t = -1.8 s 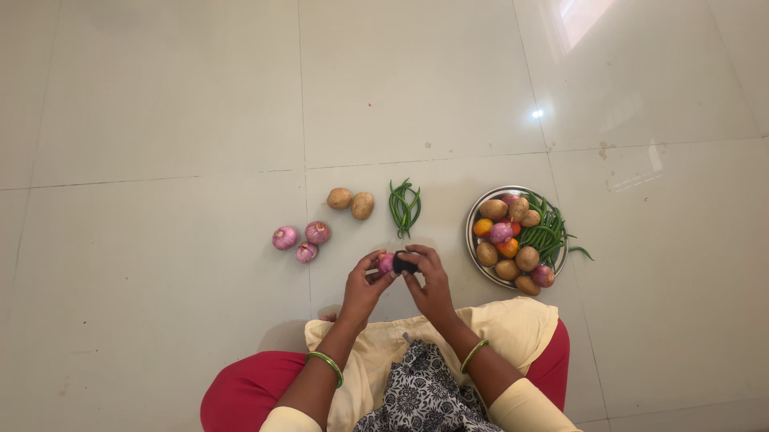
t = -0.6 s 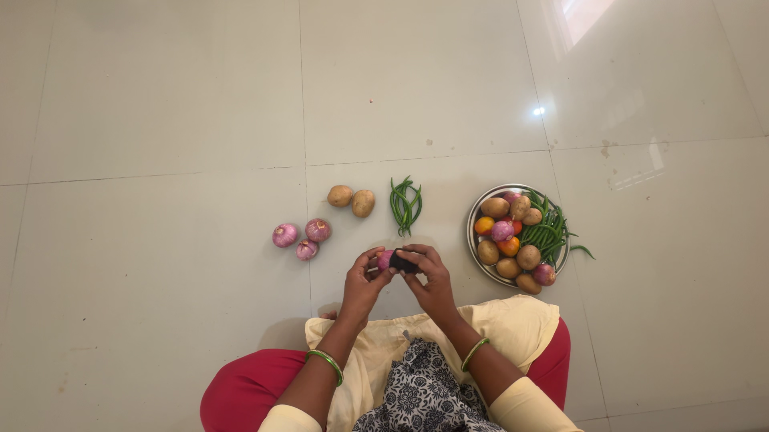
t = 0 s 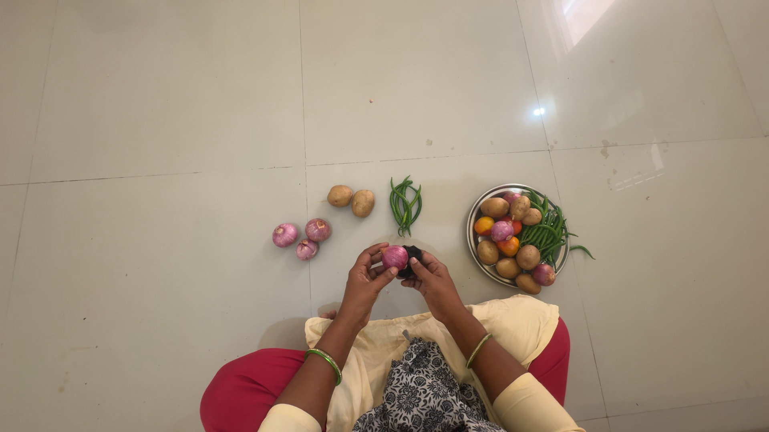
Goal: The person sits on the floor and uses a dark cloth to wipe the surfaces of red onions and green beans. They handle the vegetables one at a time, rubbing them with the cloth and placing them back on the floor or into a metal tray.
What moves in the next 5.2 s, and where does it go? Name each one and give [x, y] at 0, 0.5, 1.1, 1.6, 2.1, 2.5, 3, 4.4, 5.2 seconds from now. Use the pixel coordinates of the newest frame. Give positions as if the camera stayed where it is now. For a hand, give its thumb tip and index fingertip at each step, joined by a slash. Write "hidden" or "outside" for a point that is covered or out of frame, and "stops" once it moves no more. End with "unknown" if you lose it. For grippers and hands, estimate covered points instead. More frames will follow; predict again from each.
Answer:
left hand: [396, 270]/[387, 244] [396, 278]/[390, 249] [398, 274]/[390, 247] [392, 268]/[384, 250] [392, 269]/[386, 247] [397, 273]/[387, 248] [406, 284]/[396, 250] [400, 273]/[392, 249] [392, 268]/[386, 248]
right hand: [414, 258]/[404, 253] [405, 278]/[391, 259] [414, 258]/[405, 248] [406, 274]/[400, 254] [410, 263]/[404, 252] [408, 269]/[407, 252] [416, 262]/[408, 249] [412, 265]/[406, 252] [410, 274]/[411, 258]

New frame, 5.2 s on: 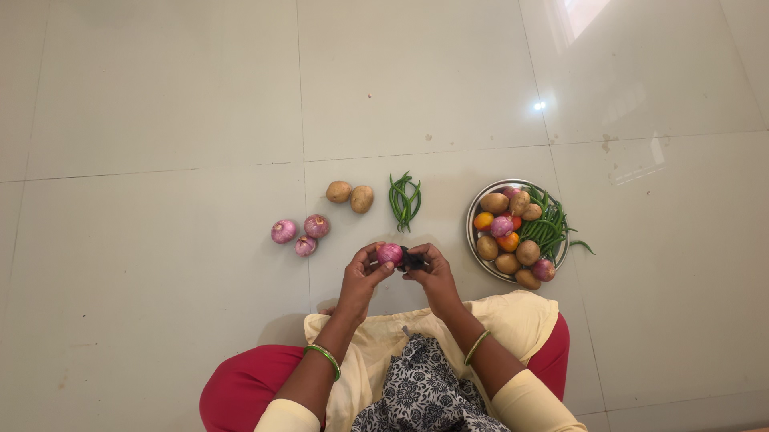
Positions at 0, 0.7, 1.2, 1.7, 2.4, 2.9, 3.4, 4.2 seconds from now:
red onion: [389, 254] [386, 256] [397, 263] [398, 262] [401, 267] [387, 255] [398, 268] [384, 252]
left hand: [391, 264]/[384, 244] [391, 265]/[385, 247] [400, 275]/[393, 248] [397, 271]/[393, 250] [401, 279]/[397, 253] [393, 266]/[384, 242] [404, 281]/[396, 247] [388, 262]/[376, 243]
right hand: [409, 271]/[410, 254] [412, 273]/[404, 257] [414, 263]/[410, 247] [417, 265]/[409, 243] [414, 256]/[406, 252] [406, 260]/[403, 250] [409, 260]/[406, 251] [401, 269]/[400, 255]

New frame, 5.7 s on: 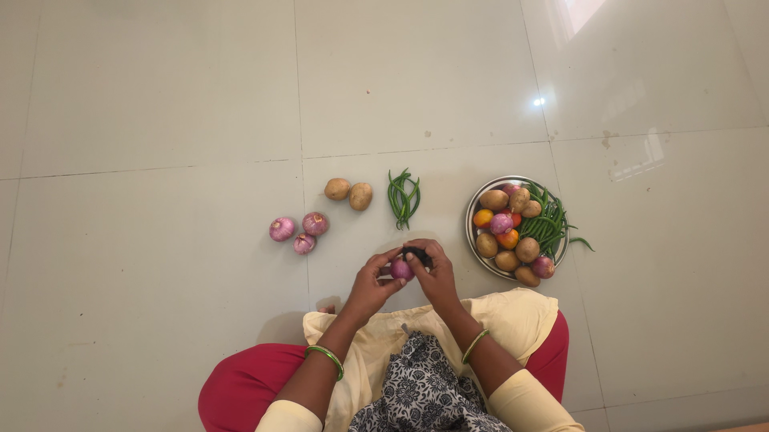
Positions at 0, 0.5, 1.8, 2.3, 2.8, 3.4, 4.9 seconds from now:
red onion: [401, 270] [399, 258] [386, 255] [396, 273] [336, 258] [261, 266] hidden
dark cloth: [416, 254] [417, 251] [413, 259] [415, 256] [411, 267] [415, 280] [519, 236]
left hand: [405, 282]/[403, 249] [397, 270]/[390, 247] [389, 264]/[382, 241] [403, 279]/[399, 254] [355, 252]/[337, 235] [286, 253]/[261, 250] [279, 248]/[244, 245]
right hand: [410, 255]/[407, 246] [416, 250]/[410, 247] [407, 259]/[405, 252] [412, 253]/[406, 252] [403, 276]/[403, 263] [415, 277]/[415, 266] [512, 232]/[513, 216]

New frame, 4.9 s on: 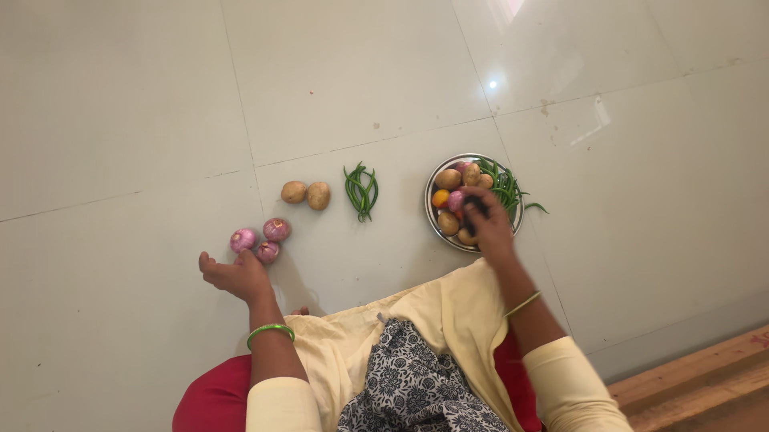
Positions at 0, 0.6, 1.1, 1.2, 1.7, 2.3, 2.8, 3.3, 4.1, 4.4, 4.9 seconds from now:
dark cloth: [473, 210] hidden hidden hidden [516, 188] [510, 204] [433, 238] [384, 262] [377, 275] [380, 269] [382, 254]
small bunch of green beans: hidden hidden hidden hidden [505, 167] [529, 178] [415, 215] [369, 247] [366, 243] [358, 243] [358, 247]
left hand: [240, 253]/[203, 255] [244, 253]/[210, 251] [247, 246]/[216, 242] [246, 245]/[214, 240] [247, 237]/[219, 230] [314, 244]/[304, 228] [366, 260]/[366, 246] [370, 260]/[376, 256] [363, 260]/[374, 255] stops
right hand: [467, 207]/[465, 192] [499, 197]/[509, 198] [492, 196]/[503, 196] [491, 196]/[504, 199] [499, 187]/[503, 189] [517, 180]/[514, 181] [418, 229]/[423, 226] [372, 267]/[378, 256] [366, 275]/[366, 277] [367, 270]/[370, 268] [388, 244]/[387, 232]

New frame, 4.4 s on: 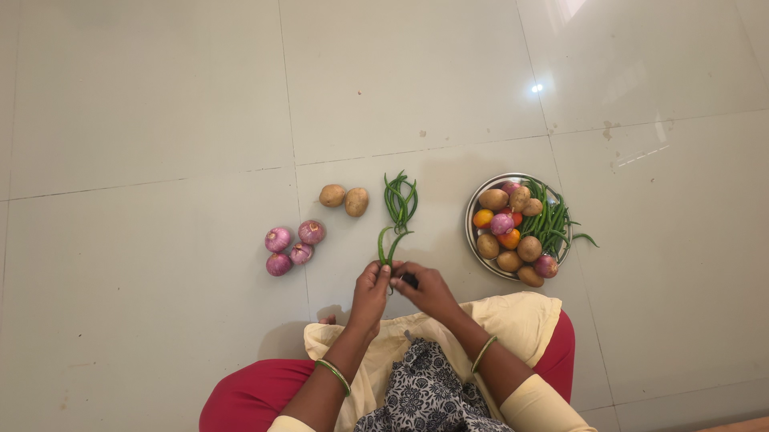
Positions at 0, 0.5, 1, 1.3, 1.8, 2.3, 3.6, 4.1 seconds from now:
dark cloth: [407, 281] [412, 266] [414, 258] [404, 262] [406, 261] [417, 261] [409, 260] [433, 247]
small bunch of green beans: [388, 252] [387, 255] [392, 258] [392, 255] [400, 247] [413, 245] [405, 240] [426, 272]
left hand: [387, 266]/[400, 264] [388, 269]/[397, 262] [392, 272]/[401, 262] [393, 273]/[402, 261] [396, 273]/[405, 261] [404, 277]/[411, 272] [402, 275]/[407, 273] [420, 293]/[421, 291]
right hand: [395, 280]/[397, 278] [418, 256]/[418, 243] [424, 253]/[421, 237] [411, 260]/[400, 257] [404, 266]/[399, 256] [411, 260]/[407, 259] [402, 266]/[397, 257] [426, 249]/[426, 240]

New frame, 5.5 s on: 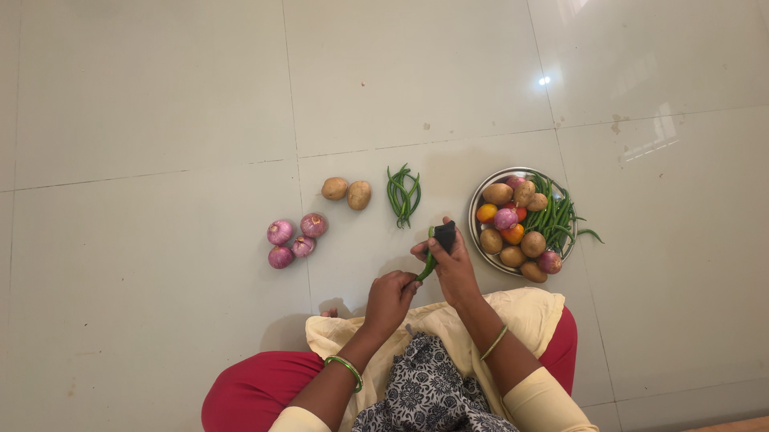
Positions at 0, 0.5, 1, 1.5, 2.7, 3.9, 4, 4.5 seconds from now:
dark cloth: [445, 236] [414, 252] [443, 236] [490, 229] [404, 252] [416, 248] [423, 242] [427, 242]
small bunch of green beans: [429, 262] [409, 234] [431, 262] [439, 267] [403, 234] [412, 236] [417, 242] [412, 244]
left hand: [418, 283]/[416, 283] [407, 271]/[409, 277] [419, 286]/[418, 286] [421, 290]/[420, 290] [401, 266]/[399, 264] stops
right hand: [433, 241]/[444, 222] [404, 261]/[420, 223] [434, 240]/[447, 219] [486, 221]/[490, 216] [411, 249]/[407, 232] [410, 253]/[425, 226] [420, 245]/[434, 222] [421, 243]/[436, 222]

